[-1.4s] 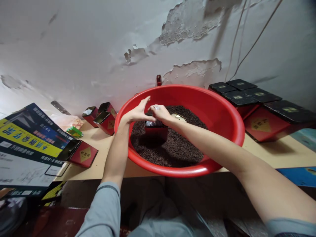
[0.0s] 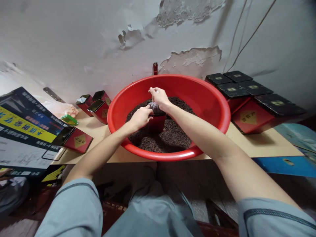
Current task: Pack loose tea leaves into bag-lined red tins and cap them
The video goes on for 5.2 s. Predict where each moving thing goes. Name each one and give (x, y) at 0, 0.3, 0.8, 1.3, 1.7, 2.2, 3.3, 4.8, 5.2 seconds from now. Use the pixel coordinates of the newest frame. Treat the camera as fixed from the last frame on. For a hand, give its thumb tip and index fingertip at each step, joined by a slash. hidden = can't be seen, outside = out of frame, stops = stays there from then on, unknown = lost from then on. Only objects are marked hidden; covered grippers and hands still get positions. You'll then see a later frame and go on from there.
red tea tin: (157, 120) (151, 121) (149, 122) (158, 120) (160, 120) (158, 122) (154, 121) stops
black tin lid with gold underside: (171, 109) (171, 109) (171, 109) (171, 109) (171, 109) (171, 109) (171, 109) hidden (164, 100)
clear plastic liner bag: (156, 107) (149, 109) (147, 110) (157, 108) (157, 112) (157, 112) (153, 113) (158, 111) (157, 112)
left hand: (150, 118)/(151, 117) (138, 101)/(140, 101) (144, 120)/(150, 105) (153, 115)/(154, 101) (159, 123)/(156, 100) (157, 125)/(151, 100) (151, 123)/(157, 109) (150, 119)/(156, 109) (150, 120)/(156, 109)
right hand: (148, 85)/(148, 93) (138, 92)/(142, 100) (135, 95)/(140, 101) (148, 89)/(151, 96) (150, 104)/(152, 105) (158, 130)/(155, 114) (161, 125)/(154, 112) unknown

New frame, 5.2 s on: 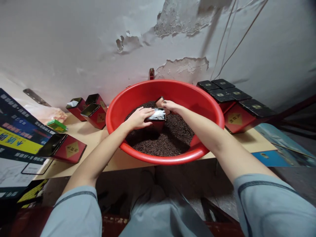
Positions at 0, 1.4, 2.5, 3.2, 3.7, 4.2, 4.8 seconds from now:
red tea tin: (157, 124) (150, 128) (153, 126) (173, 105) (185, 112) (171, 120) (171, 122)
black tin lid with gold underside: (161, 104) (148, 115) (152, 114) (177, 80) (195, 75) (176, 82) (177, 82)
left hand: (150, 123)/(155, 113) (149, 113)/(146, 110) (148, 124)/(147, 107) (164, 100)/(164, 74) (180, 93)/(174, 65) (163, 105)/(150, 76) (164, 110)/(152, 77)
right hand: (160, 106)/(158, 106) (146, 125)/(144, 108) (158, 125)/(153, 106) (177, 106)/(182, 75) (179, 107)/(207, 58) (180, 103)/(206, 61) (172, 107)/(215, 59)

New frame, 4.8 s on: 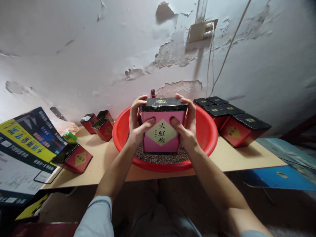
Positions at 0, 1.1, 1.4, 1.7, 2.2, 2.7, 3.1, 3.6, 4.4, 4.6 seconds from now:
red tea tin: (162, 130) (159, 121) (161, 124) (169, 124) (195, 124) (251, 125) (231, 134) (229, 132) (231, 134) (231, 134)
black tin lid with gold underside: (162, 103) (155, 106) (156, 107) (167, 114) (196, 113) (278, 112) (238, 125) (234, 123) stops
left hand: (154, 121)/(147, 100) (146, 106)/(149, 105) (147, 111)/(146, 104) (145, 99)/(155, 94) (170, 98)/(185, 76) (252, 97)/(271, 98) (228, 124)/(227, 121) (227, 120)/(222, 120) (170, 117)/(172, 114) (134, 123)/(133, 117)
right hand: (164, 120)/(188, 89) (153, 123)/(159, 105) (156, 126)/(164, 112) unknown

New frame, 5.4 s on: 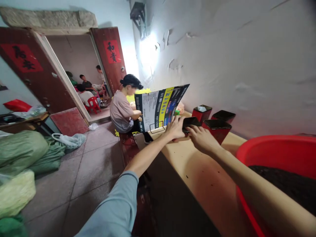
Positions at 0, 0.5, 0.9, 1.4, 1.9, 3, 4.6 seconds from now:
red tea tin: (190, 132) outside outside outside outside outside outside
black tin lid with gold underside: (191, 123) hidden hidden outside stops
left hand: (186, 134)/(186, 118) outside outside outside outside outside outside
right hand: (192, 134)/(186, 127) outside unknown

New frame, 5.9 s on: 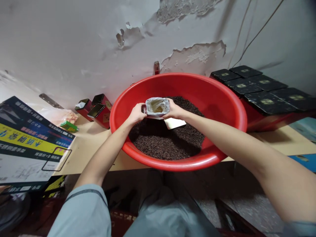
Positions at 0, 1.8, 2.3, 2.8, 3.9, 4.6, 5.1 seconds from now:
red tea tin: (157, 113) (166, 108) (153, 109) (153, 122) (155, 121) (155, 119) (158, 119)
clear plastic liner bag: (157, 107) (184, 112) (154, 102) (153, 114) (156, 113) (156, 113) (159, 113)
handful of dark tea leaves: hidden hidden hidden hidden hidden (153, 142) (162, 116)
left hand: (145, 117)/(147, 107) (168, 121)/(176, 111) (151, 115)/(149, 97) (144, 128)/(147, 106) (147, 125)/(149, 107) (147, 124)/(149, 107) unknown

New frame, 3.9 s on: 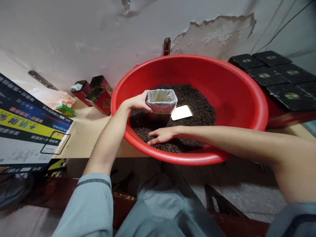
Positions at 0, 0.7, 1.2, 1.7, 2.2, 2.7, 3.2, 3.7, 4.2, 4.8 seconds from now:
red tea tin: (161, 109) (161, 107) (165, 107) (169, 108) (165, 106) stops
clear plastic liner bag: (161, 100) (162, 99) (165, 100) (169, 101) (167, 99) (163, 100) stops
handful of dark tea leaves: hidden (157, 132) (172, 103) (177, 81) hidden hidden hidden hidden hidden hidden
right hand: (147, 144)/(146, 137) (150, 134)/(151, 134) (160, 99)/(161, 100) (168, 84)/(170, 81) (171, 91)/(169, 89) (170, 99)/(166, 100) (162, 149)/(159, 142) (164, 144)/(161, 141) (163, 97)/(160, 96) (158, 91)/(160, 92)

